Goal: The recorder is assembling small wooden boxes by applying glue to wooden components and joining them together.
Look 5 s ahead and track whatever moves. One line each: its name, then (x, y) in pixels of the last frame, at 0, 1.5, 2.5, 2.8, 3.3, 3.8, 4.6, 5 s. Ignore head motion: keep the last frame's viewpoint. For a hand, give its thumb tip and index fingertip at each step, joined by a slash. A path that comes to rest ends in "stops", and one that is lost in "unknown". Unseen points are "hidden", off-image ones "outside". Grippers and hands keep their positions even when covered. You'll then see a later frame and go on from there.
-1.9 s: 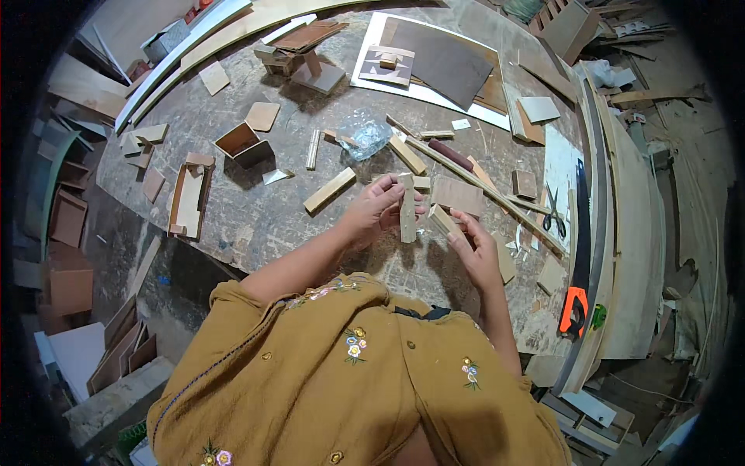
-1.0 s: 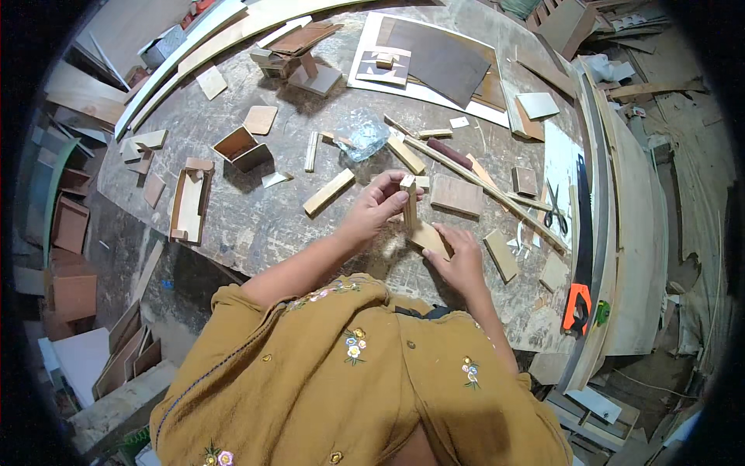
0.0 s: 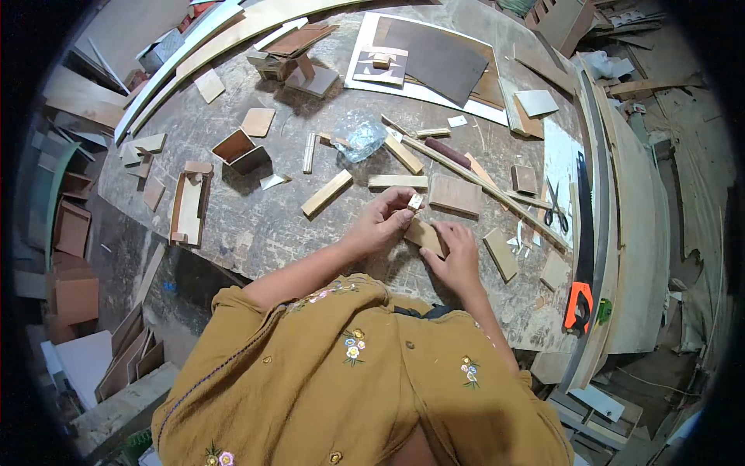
long narrow wooden block: (413, 205) (428, 208) (380, 191) (385, 191) (399, 189) stops
short wide wooden block: (424, 236) (420, 236) (423, 236) (429, 224) (404, 221) (401, 218) (400, 223) (396, 229)
left hand: (411, 214)/(418, 198) (419, 218)/(423, 198) (376, 176)/(379, 172) (413, 219)/(398, 163) (408, 233)/(410, 214) (413, 226)/(411, 221) (400, 232)/(398, 221) (408, 238)/(402, 231)
right hand: (426, 251)/(435, 222) (431, 221)/(441, 214) (423, 252)/(435, 208) (425, 247)/(461, 196) (424, 268)/(418, 210) (413, 241)/(409, 219) (417, 253)/(407, 231) (421, 241)/(412, 230)

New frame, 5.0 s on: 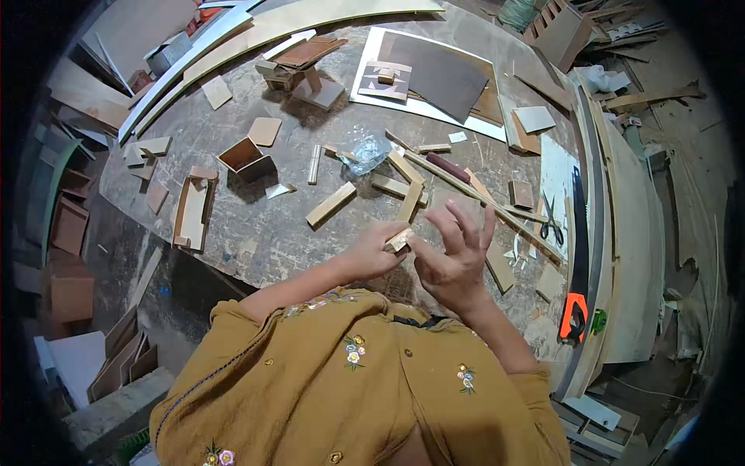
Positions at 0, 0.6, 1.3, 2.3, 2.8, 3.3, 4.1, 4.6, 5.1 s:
short wide wooden block: (398, 241) (386, 231) (361, 211) (342, 241) (342, 252) (347, 257) (354, 254) (357, 253) (359, 240)
clear plastic glue container: (364, 150) (364, 150) (364, 150) (358, 193) (363, 205) (364, 205) (371, 204) (376, 203) (382, 191)
thin wooden glue stick: (338, 153) (338, 153) (338, 153) (339, 171) (369, 164) (381, 174) (382, 172) hidden hidden
left hand: (409, 250)/(404, 243) (398, 243)/(399, 238) (377, 215)/(379, 211) (322, 196)/(372, 186) (336, 181)/(377, 185) (346, 188)/(380, 189) (339, 188)/(378, 187) (345, 191)/(380, 185) (361, 179)/(384, 185)
right hand: (423, 253)/(415, 242) (433, 235)/(427, 234) (416, 192)/(414, 165) (379, 239)/(364, 207) (370, 247)/(371, 194) (368, 247)/(373, 190) (376, 242)/(378, 208) (378, 242)/(376, 201) (390, 232)/(392, 190)

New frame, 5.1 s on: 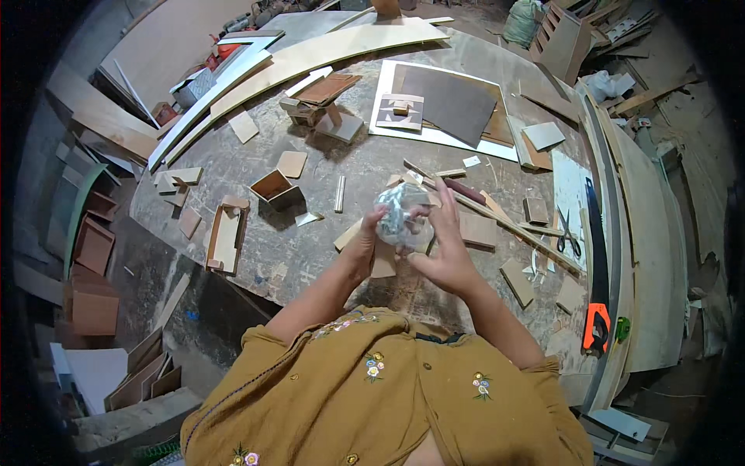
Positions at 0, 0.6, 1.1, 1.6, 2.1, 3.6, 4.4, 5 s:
long narrow wooden block: (424, 230) (424, 230) (424, 230) (424, 230) (421, 245) (408, 252) (412, 247) (430, 241)
short wide wooden block: (383, 262) (390, 237) (393, 240) (394, 239) (376, 230) (398, 254) (400, 248) (422, 201)
clear plastic glue container: (402, 216) (385, 177) stops
left hand: (382, 205)/(403, 211) (407, 249)/(387, 186) (407, 247)/(388, 188) (406, 245)/(386, 189) (390, 241)/(369, 187) (412, 260)/(404, 242) (414, 255)/(408, 238) (429, 217)/(438, 202)
right hand: (410, 253)/(411, 213) (433, 264)/(410, 228) (422, 258)/(401, 240) (405, 257)/(407, 249) (444, 245)/(428, 227) (418, 261)/(418, 246) (418, 262)/(422, 236) (419, 261)/(452, 207)

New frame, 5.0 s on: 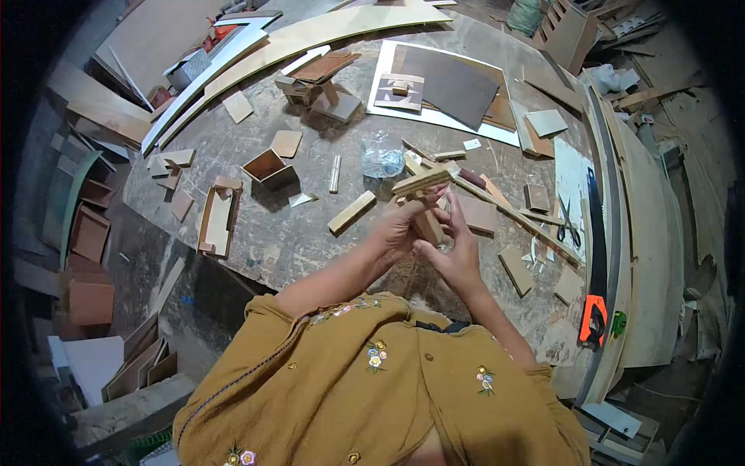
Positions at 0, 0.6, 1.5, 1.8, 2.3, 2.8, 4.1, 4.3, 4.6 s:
long narrow wooden block: (428, 225) (443, 247) (449, 247) (448, 248) (450, 248) (450, 248) stops
short wide wooden block: (420, 183) (424, 225) (427, 226) (427, 226) (430, 223) (430, 224) (435, 230) stops
left hand: (427, 199)/(437, 184) (404, 248)/(407, 213) (415, 259)/(419, 223) (413, 261)/(417, 223) (414, 259)/(418, 219) (414, 257)/(417, 217) (380, 211)/(369, 170) (389, 183)/(346, 143) (388, 181)/(365, 152)
right hand: (416, 245)/(452, 190) (443, 266)/(468, 223) (449, 266)/(474, 222) (449, 265)/(471, 222) (448, 266)/(478, 219) (457, 272)/(488, 227) (486, 264)/(522, 228) (489, 246)/(528, 210) (473, 230)/(494, 192)

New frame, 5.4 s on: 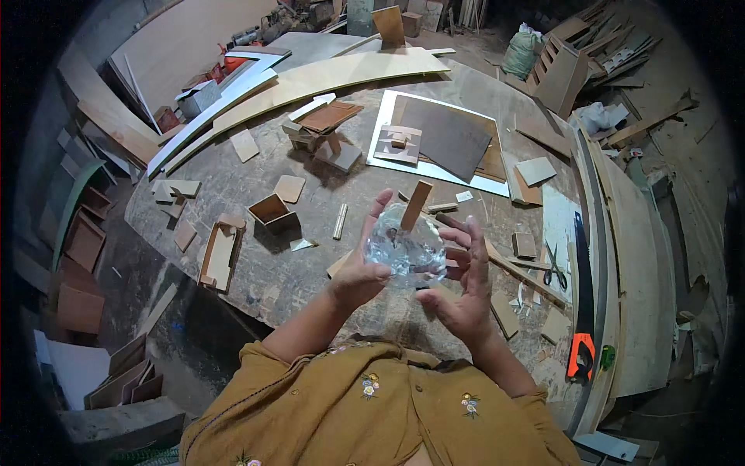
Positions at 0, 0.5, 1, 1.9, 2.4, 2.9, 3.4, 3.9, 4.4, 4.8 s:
clear plastic glue container: (406, 247) (392, 250) (402, 266) (395, 276) (397, 271) (404, 286) (409, 282) (406, 268) (409, 272) (416, 275)
thin wooden glue stick: (414, 207) (398, 286) (393, 294) (397, 308) (402, 298) (400, 306) (410, 305) (408, 291) (410, 293) (413, 302)
left hand: (389, 273)/(391, 193) (357, 239)/(395, 217) (366, 239)/(412, 238) (376, 260)/(401, 241) (377, 247)/(408, 245) (395, 249)/(425, 260) (399, 247)/(425, 256) (391, 236)/(422, 251) (401, 239)/(428, 245) (405, 241)/(433, 246)
right hand: (415, 300)/(467, 216) (417, 294)/(408, 281) (409, 308)/(401, 294) (410, 299)/(407, 294) (413, 295)/(407, 291) (430, 297)/(422, 287) (433, 290)/(427, 287) (438, 271)/(441, 265) (442, 276)/(445, 276) (444, 281)/(447, 283)

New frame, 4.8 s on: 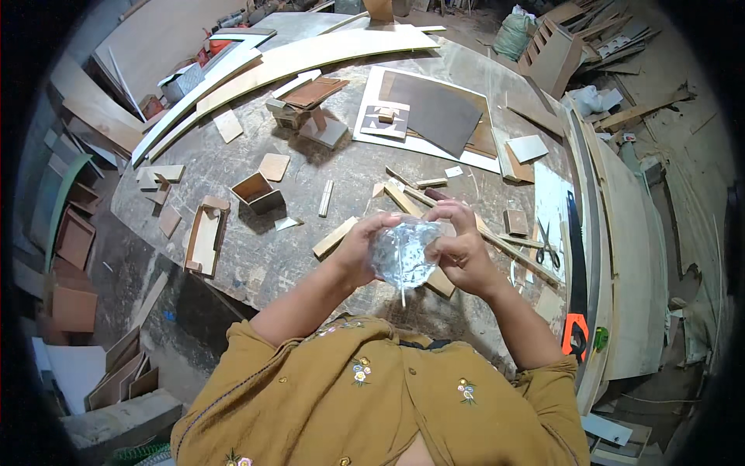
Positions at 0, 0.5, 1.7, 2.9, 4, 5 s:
clear plastic glue container: (405, 252) (407, 249) (406, 232) (402, 245) (403, 236) (390, 232)
thin wooden glue stick: (402, 280) (401, 277) (411, 264) (396, 268) (403, 267) (393, 270)
left hand: (393, 216)/(422, 221) (395, 210)/(424, 218) (383, 200)/(412, 198) (389, 208)/(416, 219) (373, 207)/(410, 202) (363, 219)/(393, 196)
right hand: (434, 258)/(437, 260) (432, 258)/(441, 255) (459, 249)/(454, 212) (433, 258)/(434, 256) (439, 252)/(437, 221) (403, 261)/(394, 243)

